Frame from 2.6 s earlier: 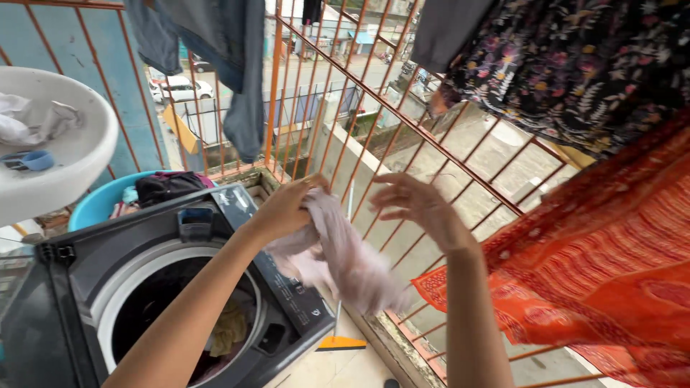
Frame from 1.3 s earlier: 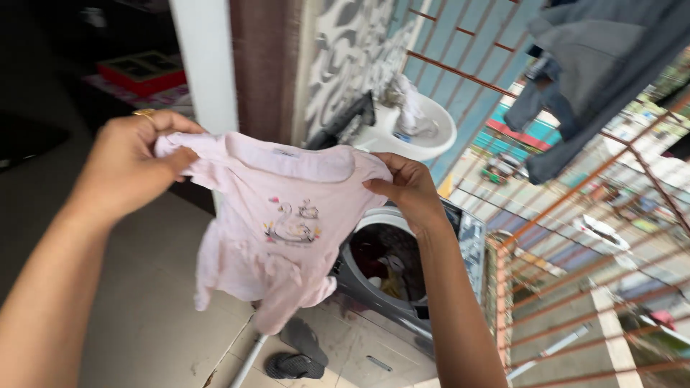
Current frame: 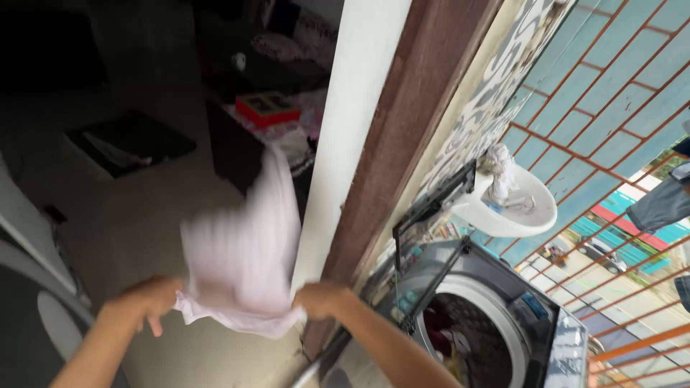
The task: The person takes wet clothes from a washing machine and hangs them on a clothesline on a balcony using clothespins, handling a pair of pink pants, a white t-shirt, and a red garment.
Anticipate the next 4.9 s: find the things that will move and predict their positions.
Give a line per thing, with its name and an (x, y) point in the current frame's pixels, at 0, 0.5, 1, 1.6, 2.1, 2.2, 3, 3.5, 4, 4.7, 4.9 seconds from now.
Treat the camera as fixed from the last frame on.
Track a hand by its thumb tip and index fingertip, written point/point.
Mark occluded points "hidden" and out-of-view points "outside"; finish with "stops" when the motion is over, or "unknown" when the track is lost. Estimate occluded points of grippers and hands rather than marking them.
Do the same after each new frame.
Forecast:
pale pink child's dress with swan print: (246, 259) (244, 285) (269, 226) (498, 257) outside outside outside hidden hidden hidden hidden
left hand: (168, 285)/(179, 283) (140, 195)/(153, 189) (178, 165)/(189, 173) (395, 143)/(401, 117) (661, 208)/(680, 192) outside outside unknown
right hand: (308, 311)/(295, 314) (323, 222)/(323, 218) (368, 229)/(368, 233) outside outside unknown

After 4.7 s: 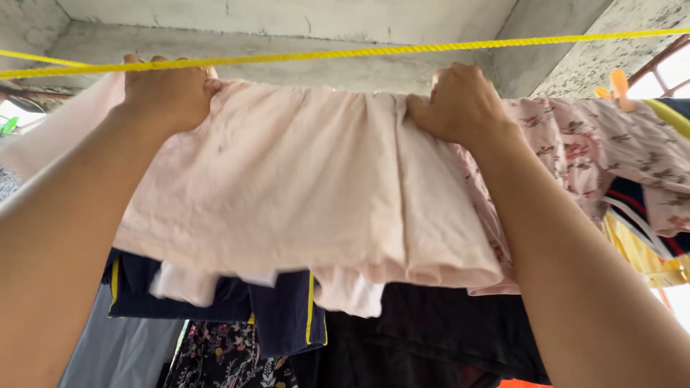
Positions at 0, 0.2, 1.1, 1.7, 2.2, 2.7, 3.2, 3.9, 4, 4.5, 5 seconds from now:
pale pink child's dress with swan print: (302, 183) (295, 187) (240, 240) hidden hidden hidden hidden hidden hidden hidden hidden
left hand: (216, 83)/(203, 73) (198, 86)/(192, 78) (39, 317)/(41, 274) unknown
right hand: (413, 101)/(443, 103) (427, 100)/(439, 105) unknown

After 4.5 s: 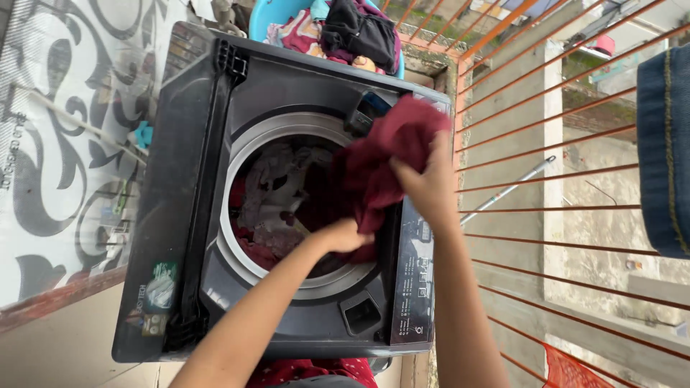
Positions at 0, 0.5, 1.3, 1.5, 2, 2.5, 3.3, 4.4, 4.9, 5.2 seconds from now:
white Nike "Just Do It" t-shirt: (275, 194) (275, 194) (276, 126) (285, 124) (274, 136) (268, 132) (199, 143) hidden hidden hidden
dark red garment: (383, 167) (308, 234) (335, 245) (335, 245) (335, 245) (335, 245) (335, 245) (335, 245) (335, 245) hidden
left hand: (368, 236)/(361, 229) (282, 252)/(277, 247) (261, 165)/(259, 150) (266, 165)/(267, 151) (299, 191)/(301, 187) (281, 187)/(270, 164) (288, 123)/(278, 90) unknown
right hand: (396, 158)/(417, 127) (327, 243)/(321, 239) (297, 165)/(295, 157) (303, 164)/(302, 158) (299, 167)/(309, 169) (297, 173)/(301, 163) (349, 120)/(350, 109) unknown

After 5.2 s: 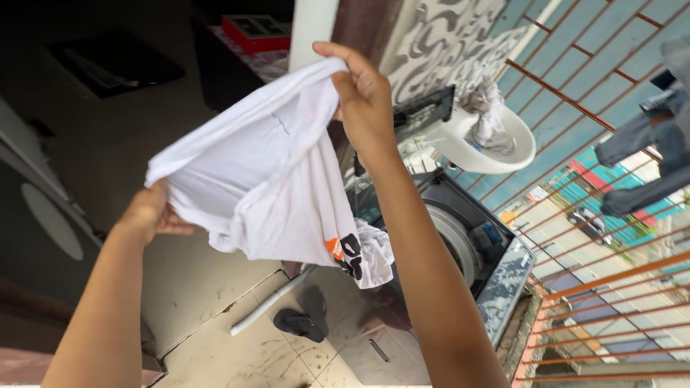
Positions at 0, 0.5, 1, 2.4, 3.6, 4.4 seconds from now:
white Nike "Just Do It" t-shirt: (275, 178) (172, 196) (212, 201) (179, 70) outside (173, 130)
left hand: (162, 169)/(177, 182) (63, 139)/(49, 117) (96, 162)/(107, 172) (18, 96)/(20, 87) outside (26, 90)/(18, 64)
right hand: (337, 69)/(319, 46) (284, 139)/(302, 132) (315, 143)/(303, 139) (342, 20)/(338, 12) outside (291, 109)/(291, 93)

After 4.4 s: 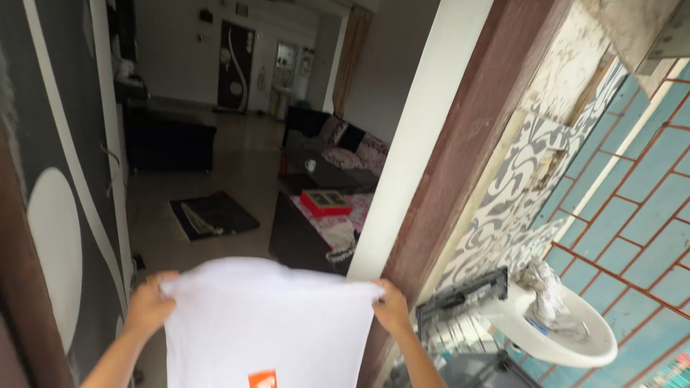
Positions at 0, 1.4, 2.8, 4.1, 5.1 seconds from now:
white Nike "Just Do It" t-shirt: (270, 329) (277, 366) (354, 201) outside outside
left hand: (173, 301)/(176, 280) (175, 306)/(174, 299) (261, 182)/(264, 167) (656, 197)/(647, 188) outside
right hand: (371, 303)/(370, 288) (390, 305)/(391, 299) (462, 200)/(503, 183) outside unknown

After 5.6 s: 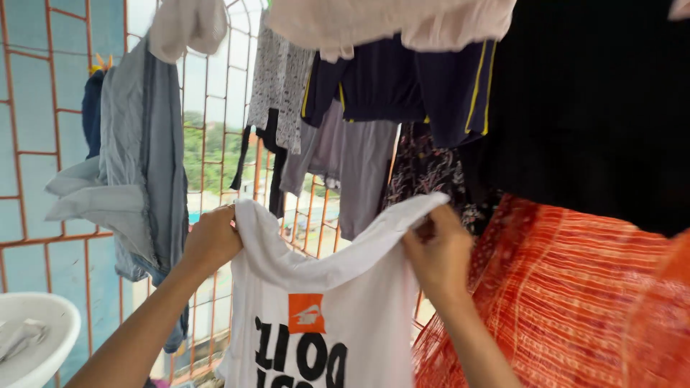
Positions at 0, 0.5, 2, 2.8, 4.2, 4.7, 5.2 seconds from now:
white Nike "Just Do It" t-shirt: (321, 307) (325, 301) outside outside outside outside outside
left hand: (242, 228)/(240, 219) (248, 229)/(239, 218) outside outside outside outside outside
right hand: (405, 225)/(418, 209) (393, 234)/(397, 219) unknown

